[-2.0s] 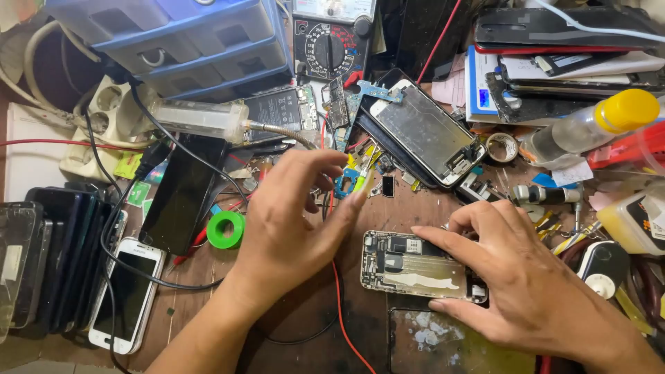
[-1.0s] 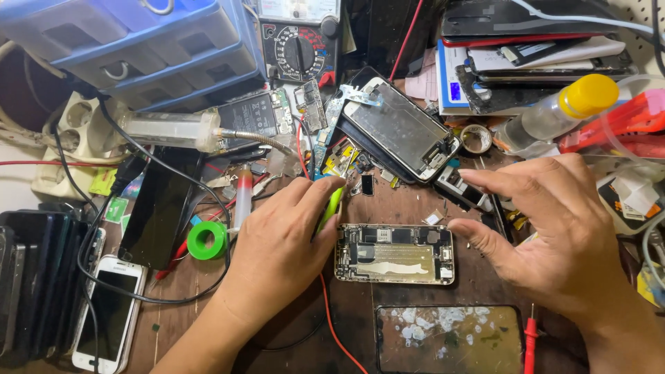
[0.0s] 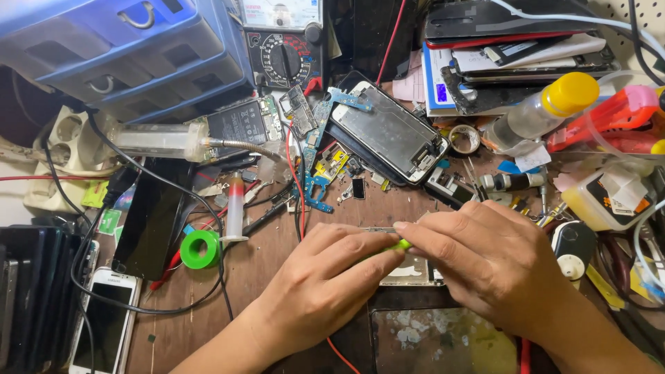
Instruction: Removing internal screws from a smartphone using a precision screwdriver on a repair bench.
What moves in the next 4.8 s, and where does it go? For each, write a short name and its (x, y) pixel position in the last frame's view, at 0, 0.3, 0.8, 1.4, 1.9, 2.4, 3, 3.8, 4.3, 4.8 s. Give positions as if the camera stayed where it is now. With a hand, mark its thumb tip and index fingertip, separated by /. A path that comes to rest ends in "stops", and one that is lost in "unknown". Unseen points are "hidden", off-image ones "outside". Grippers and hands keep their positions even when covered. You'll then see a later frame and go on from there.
neon green precision screwdriver: (403, 244) (431, 212) (491, 227) (471, 249) (469, 249) (465, 279) (488, 239) (432, 233) (440, 214) (518, 216)
opened smartphone chassis with exposed internals: (400, 268) (400, 268) (390, 257) (389, 252) (388, 252) (386, 250) (387, 257) (388, 262) (390, 260) (393, 259)
left hand: (381, 269)/(403, 253) (396, 312)/(366, 203) (390, 293)/(385, 240) (388, 278)/(385, 235) (388, 279)/(385, 236) (389, 275)/(386, 234) (389, 295)/(384, 241) (388, 300)/(385, 246) (387, 303)/(376, 257) (388, 299)/(385, 248)
right hand: (431, 242)/(402, 226) (452, 215)/(452, 196) (451, 230)/(456, 212) (434, 249)/(434, 237) (432, 250)/(431, 236) (449, 277)/(423, 263) (452, 235)/(447, 226) (447, 232)/(429, 229) (416, 221)/(450, 219) (512, 222)/(466, 199)

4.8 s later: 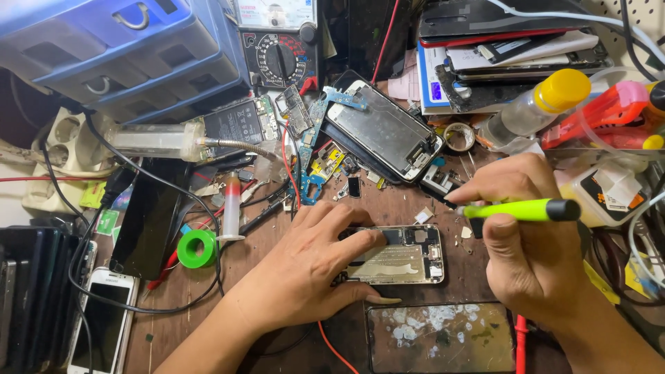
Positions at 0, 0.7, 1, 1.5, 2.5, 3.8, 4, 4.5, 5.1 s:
neon green precision screwdriver: (507, 211) (466, 226) (455, 226) (458, 224) (456, 226) (457, 227) (458, 227) (457, 227) (443, 234)
right hand: (501, 217)/(458, 195) (437, 240)/(468, 193) (426, 246)/(456, 196) (429, 243)/(462, 195) (425, 243)/(459, 197) (427, 244)/(463, 195) (427, 244)/(464, 197) (426, 245)/(453, 195) (432, 250)/(443, 219)

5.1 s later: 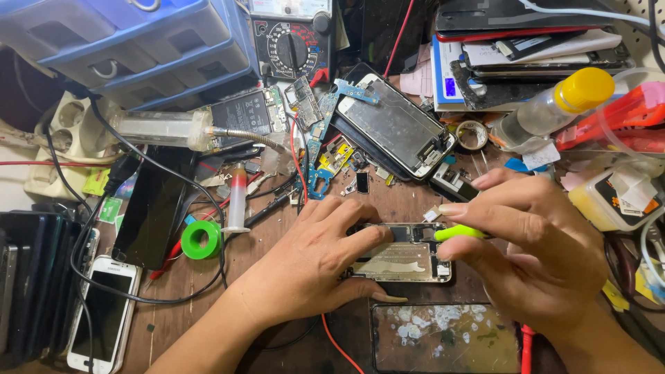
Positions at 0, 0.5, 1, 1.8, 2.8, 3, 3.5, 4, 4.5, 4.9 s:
neon green precision screwdriver: (458, 233) (450, 223) (448, 227) (446, 233) (444, 231) (442, 242) (448, 225) (450, 230) (447, 233) (447, 226)
left hand: (391, 296)/(387, 243) (399, 303)/(399, 234) (408, 308)/(423, 224) (401, 299)/(424, 219) (401, 302)/(420, 222) stops
right hand: (445, 248)/(458, 217) (468, 225)/(446, 195) (454, 261)/(441, 238) (461, 232)/(434, 205) (463, 239)/(440, 194) (448, 258)/(435, 224) (463, 224)/(439, 186) (454, 256)/(440, 199) (451, 241)/(437, 202) (448, 233)/(439, 189)

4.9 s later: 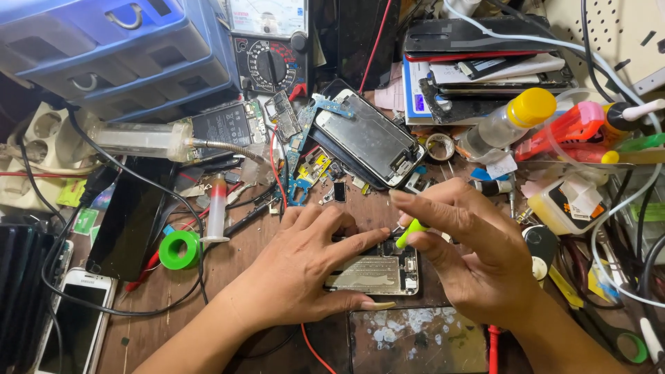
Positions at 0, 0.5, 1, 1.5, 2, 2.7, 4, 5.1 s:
neon green precision screwdriver: (412, 232) (407, 239) (419, 227) (445, 196) (421, 198) (422, 196) (482, 207) (447, 213)
left hand: (374, 304)/(388, 230) (373, 306)/(387, 232) (372, 304)/(384, 234) (371, 299)/(367, 239) (365, 281)/(342, 238) (364, 286)/(342, 247) (371, 285)/(351, 238) (371, 297)/(361, 250)
right hand: (413, 238)/(403, 197) (402, 269)/(397, 214) (404, 240)/(412, 191) (429, 201)/(472, 172) (409, 197)/(443, 177) (411, 196)/(440, 175) (470, 199)/(522, 166) (432, 211)/(467, 185)

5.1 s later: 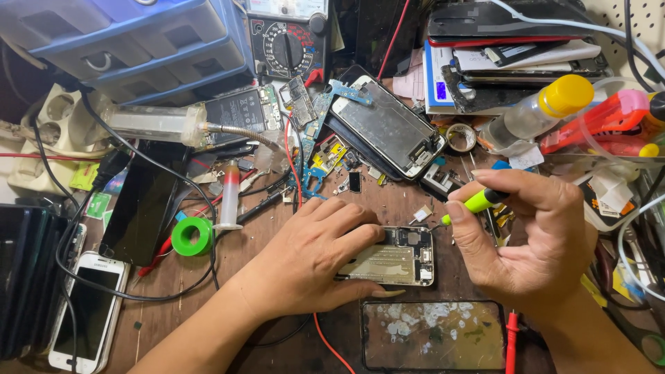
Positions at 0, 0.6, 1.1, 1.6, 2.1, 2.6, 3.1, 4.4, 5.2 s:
neon green precision screwdriver: (471, 206) (468, 222) (456, 223) (463, 210) (459, 221) (460, 217) (459, 210) (462, 203) (460, 215)
left hand: (387, 290)/(377, 242) (389, 292)/(377, 242) (387, 291)/(377, 241) (388, 292)/(378, 240) (390, 293)/(380, 241) (390, 297)/(377, 242) (390, 293)/(377, 242) (393, 296)/(382, 238) (344, 205)/(332, 210)
right hand: (454, 204)/(494, 177) (445, 238)/(494, 204) (465, 220)/(468, 214) (493, 212)/(460, 183) (457, 234)/(449, 201) (473, 208)/(458, 180) (476, 214)/(457, 181) (486, 197)/(468, 164) (466, 225)/(462, 183)

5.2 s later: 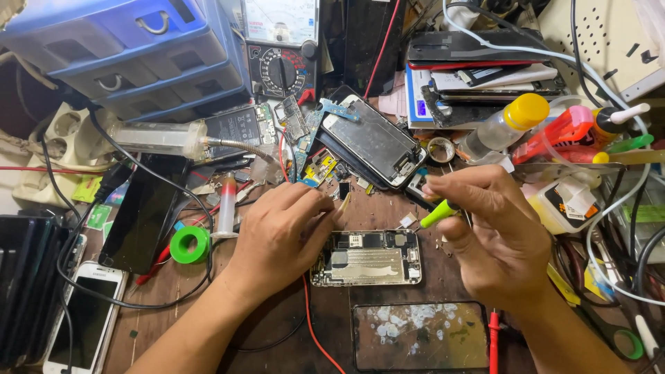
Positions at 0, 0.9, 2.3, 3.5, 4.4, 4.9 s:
neon green precision screwdriver: (437, 214) (437, 211) (438, 190) (432, 191) (462, 192) (454, 214)
left hand: (334, 210)/(323, 215) (339, 214)/(325, 223) (369, 254)/(355, 233) (367, 266)/(357, 239) (373, 264)/(353, 234) (374, 288)/(360, 245)
right hand: (443, 223)/(437, 186) (454, 211)/(439, 180) (439, 186)/(462, 168) (437, 185)/(454, 170) (470, 177)/(504, 156) (445, 211)/(473, 189)

